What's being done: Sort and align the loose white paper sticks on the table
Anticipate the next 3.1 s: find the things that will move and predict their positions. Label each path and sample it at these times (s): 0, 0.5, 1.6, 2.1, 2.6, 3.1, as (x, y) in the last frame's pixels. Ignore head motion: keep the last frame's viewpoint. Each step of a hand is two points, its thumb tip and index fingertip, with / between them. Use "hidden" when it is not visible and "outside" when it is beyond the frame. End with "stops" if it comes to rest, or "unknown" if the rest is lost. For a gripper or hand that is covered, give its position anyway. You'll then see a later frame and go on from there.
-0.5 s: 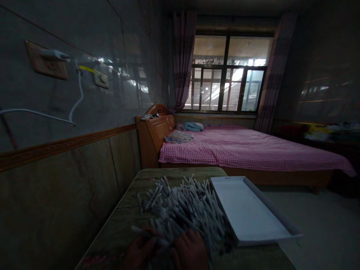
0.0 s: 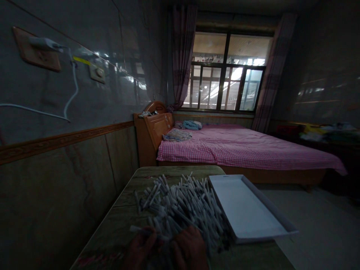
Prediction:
right hand: (177, 240)/(176, 251) (175, 240)/(174, 245) (176, 239)/(173, 235) (178, 237)/(174, 235) (177, 237)/(174, 235) (177, 234)/(174, 230)

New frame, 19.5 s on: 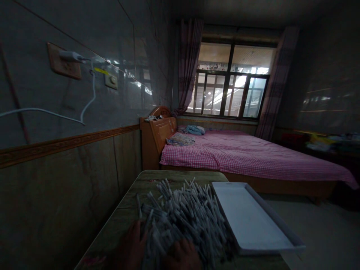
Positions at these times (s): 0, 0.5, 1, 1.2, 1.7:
small bunch of white paper sticks: (157, 244) (154, 245) (164, 236) (164, 235) (162, 233)
left hand: (144, 229)/(146, 226) (139, 224)/(143, 221) (157, 231)/(155, 227) (160, 229)/(158, 228) (161, 230)/(159, 232)

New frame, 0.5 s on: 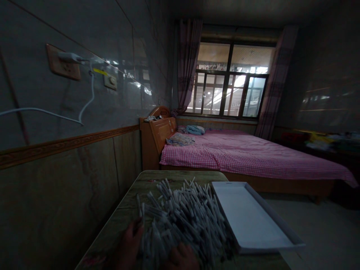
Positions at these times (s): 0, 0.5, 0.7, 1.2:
small bunch of white paper sticks: (155, 245) (164, 235) (164, 234) (162, 232)
left hand: (140, 223)/(144, 221) (157, 230)/(156, 227) (161, 229)/(159, 227) (161, 230)/(159, 232)

